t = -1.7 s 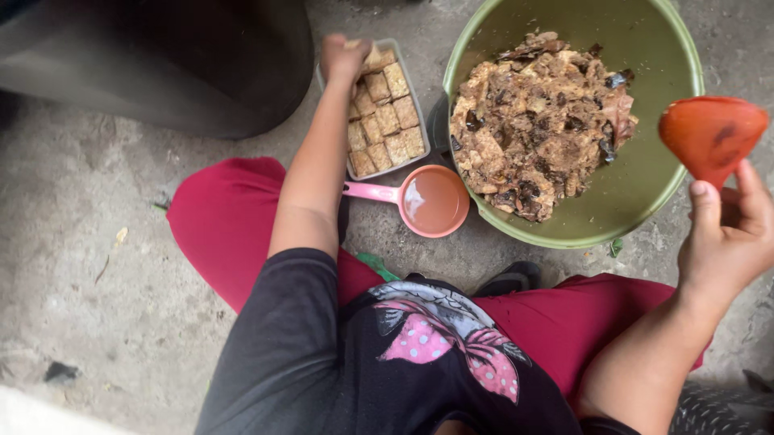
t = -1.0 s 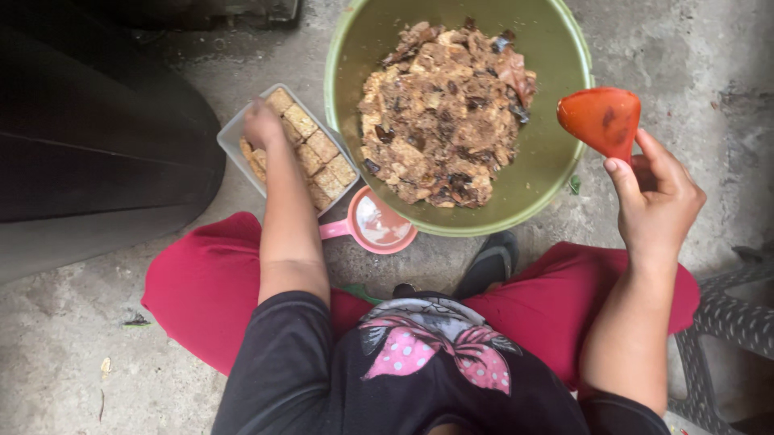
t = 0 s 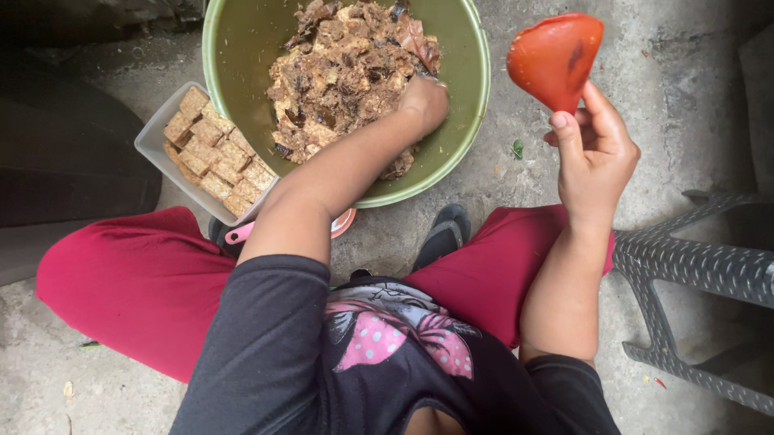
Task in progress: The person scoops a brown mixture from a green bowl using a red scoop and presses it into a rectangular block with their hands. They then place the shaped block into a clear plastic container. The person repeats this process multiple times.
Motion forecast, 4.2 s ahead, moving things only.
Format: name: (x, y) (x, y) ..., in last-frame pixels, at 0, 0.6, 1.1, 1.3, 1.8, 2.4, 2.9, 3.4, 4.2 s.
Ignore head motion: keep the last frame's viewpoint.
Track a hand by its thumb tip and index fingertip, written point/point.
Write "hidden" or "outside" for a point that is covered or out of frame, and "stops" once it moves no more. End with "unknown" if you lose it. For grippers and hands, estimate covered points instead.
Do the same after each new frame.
red plastic scoop: (556, 60) (528, 46) (451, 57) (451, 35) (358, 103) (374, 71) (350, 80) (402, 42) (390, 56)
brown rectangular block: hidden (433, 94) (360, 74) (361, 84) (354, 92) (347, 101) (341, 95) (334, 88) (359, 88)
left hand: (435, 99)/(435, 96) (423, 101)/(420, 96) (365, 77)/(369, 44) (309, 63)/(353, 40) (290, 80)/(357, 68) (284, 85)/(338, 81) (280, 86)/(309, 29) (291, 75)/(317, 20) (320, 57)/(353, 44)
right hand: (556, 110)/(582, 77) (531, 98)/(552, 64) (468, 103)/(482, 70) (462, 86)/(469, 54) (397, 125)/(395, 92) (404, 105)/(408, 71) (397, 105)/(394, 68) (424, 83)/(430, 51) (420, 92)/(425, 61)

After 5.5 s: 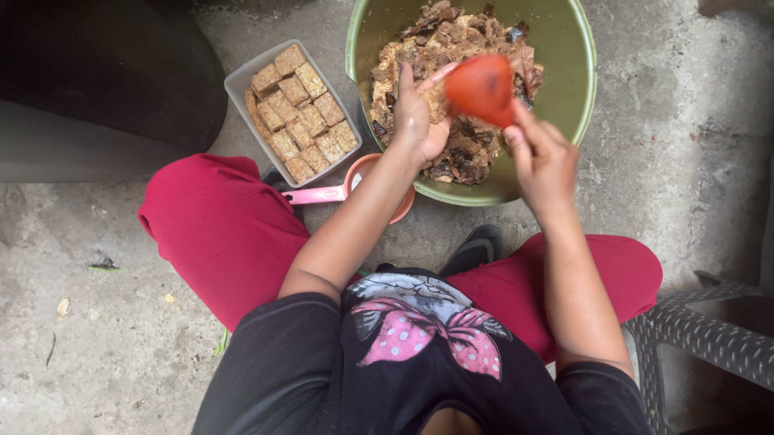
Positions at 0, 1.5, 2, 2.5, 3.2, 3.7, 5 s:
red plastic scoop: (483, 89) (602, 48) (557, 58) (592, 85) (584, 97) (583, 110) (475, 102)
brown rectangular block: (435, 103) hidden (269, 95) (260, 98) hidden hidden hidden
right hand: (514, 124)/(520, 98) (609, 88)/(593, 90) (573, 95)/(563, 82) (600, 127)/(595, 107) (582, 140)/(585, 119) (566, 154)/(588, 123) (503, 129)/(514, 96)

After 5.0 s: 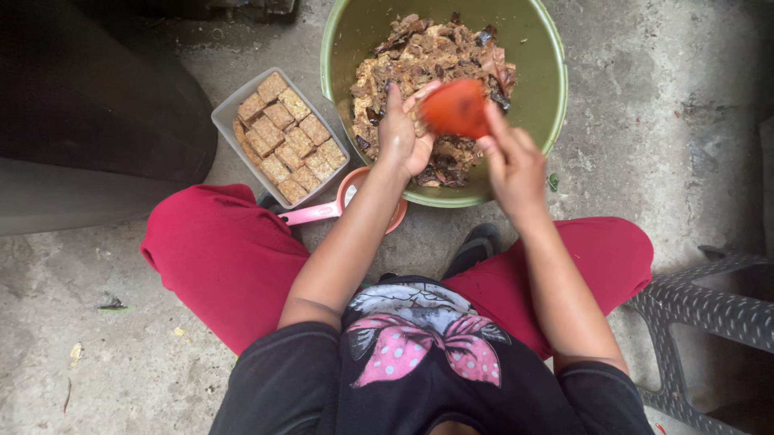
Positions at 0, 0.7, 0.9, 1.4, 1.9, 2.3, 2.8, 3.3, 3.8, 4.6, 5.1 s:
red plastic scoop: (457, 109) (475, 92) (456, 98) (456, 108) (462, 103) (476, 95) (445, 109) (496, 83) (444, 95) (463, 77) (568, 58)
brown rectangular block: (418, 117) (418, 113) (416, 117) (417, 116) (418, 116) (416, 114) (409, 125) (407, 103) (397, 102) (418, 99) (280, 71)
left hand: (388, 84)/(439, 83) (364, 88)/(431, 83) (364, 88)/(427, 82) (403, 101)/(431, 63) (395, 97)/(401, 49) (375, 89)/(390, 49) (368, 98)/(412, 84) (400, 86)/(408, 67) (391, 78)/(415, 55) (370, 83)/(419, 70) (260, 63)/(262, 48)
right hand: (488, 133)/(495, 99) (487, 133)/(494, 101) (481, 133)/(491, 100) (495, 133)/(503, 99) (489, 136)/(496, 104) (494, 129)/(503, 97) (473, 137)/(482, 105) (508, 122)/(525, 90) (476, 127)/(484, 91) (480, 114)/(484, 83) (581, 103)/(590, 70)

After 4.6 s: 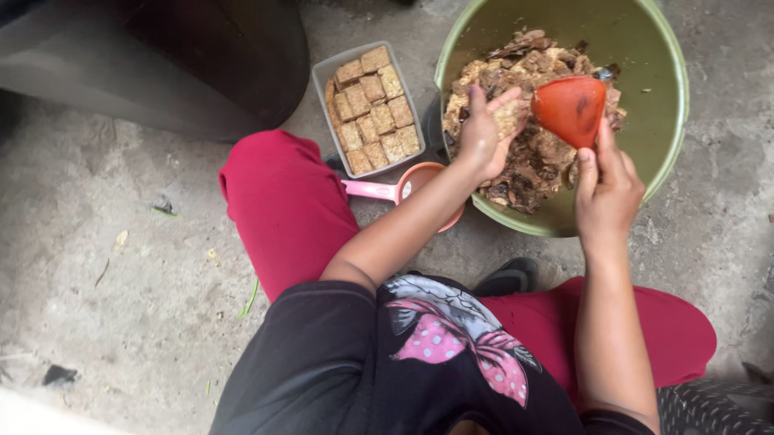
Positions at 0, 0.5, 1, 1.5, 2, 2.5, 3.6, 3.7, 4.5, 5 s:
red plastic scoop: (571, 110) (691, 125) (718, 151) (692, 175) (678, 175) (671, 180) (536, 135) (569, 122) (578, 118) (543, 131)
brown rectangular block: (512, 117) (391, 48) (336, 89) hidden hidden hidden hidden hidden hidden hidden
left hand: (472, 86)/(523, 89) (377, 35)/(382, 21) (341, 78)/(333, 64) (354, 91)/(333, 87) (534, 182)/(531, 184) (525, 153)/(520, 152) (455, 84)/(526, 97) (449, 84)/(521, 97) (454, 84)/(527, 105) (498, 103)/(521, 53)
right hand: (573, 152)/(592, 122) (687, 175)/(711, 145) (705, 196)/(732, 168) (680, 218)/(716, 198) (668, 220)/(702, 200) (661, 227)/(695, 207) (569, 170)/(585, 144) (569, 168)/(586, 142) (575, 169)/(596, 142) (572, 173)/(591, 146)

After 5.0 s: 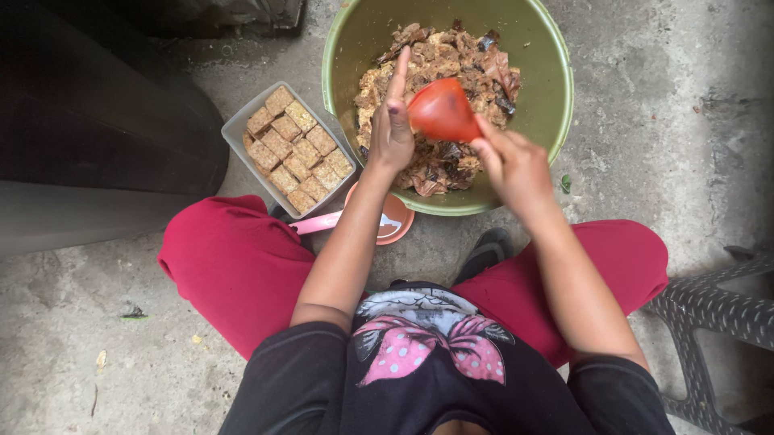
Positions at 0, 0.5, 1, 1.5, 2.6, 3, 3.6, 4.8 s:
red plastic scoop: (445, 111) (462, 98) (476, 85) (455, 92) (534, 76) (516, 98) (550, 109) (494, 89)
brown rectangular block: (412, 117) (406, 114) (408, 106) (406, 109) (252, 119) hidden hidden hidden
left hand: (387, 103)/(398, 49) (344, 93)/(394, 73) (399, 95)/(410, 78) (393, 85)/(419, 67) (249, 113)/(241, 111) (235, 113)/(239, 115) (310, 17)/(311, 33) (395, 78)/(397, 82)
right hand: (485, 139)/(490, 109) (481, 139)/(487, 111) (495, 124)/(503, 98) (476, 130)/(485, 100) (552, 121)/(563, 94) (536, 134)/(549, 111) (563, 148)/(583, 124) (507, 136)/(517, 98)

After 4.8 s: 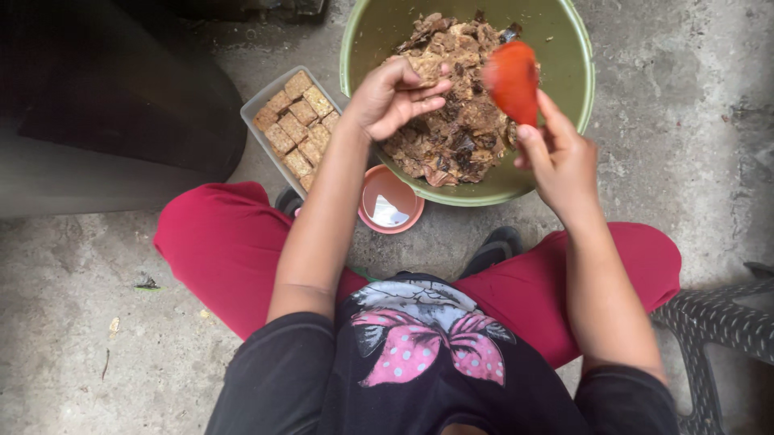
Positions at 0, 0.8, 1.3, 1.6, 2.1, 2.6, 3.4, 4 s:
red plastic scoop: (513, 81) (442, 95) (470, 86) (463, 93) (492, 75) (461, 88) (514, 62) (453, 83)
brown rectangular block: (424, 70) (411, 111) (425, 88) (421, 90) (415, 93) (419, 99) (405, 70) hidden
left hand: (414, 65)/(416, 69) (370, 61)/(444, 70) (403, 85)/(418, 30) (402, 97)/(411, 18) (371, 73)/(388, 19) (362, 71)/(429, 60) (389, 55)/(405, 37) (396, 57)/(434, 52)
right hand: (523, 130)/(536, 92) (481, 124)/(489, 89) (493, 126)/(501, 94) (491, 131)/(500, 95) (504, 119)/(514, 88) (492, 123)/(499, 90) (529, 104)/(545, 69) (493, 110)/(498, 80)

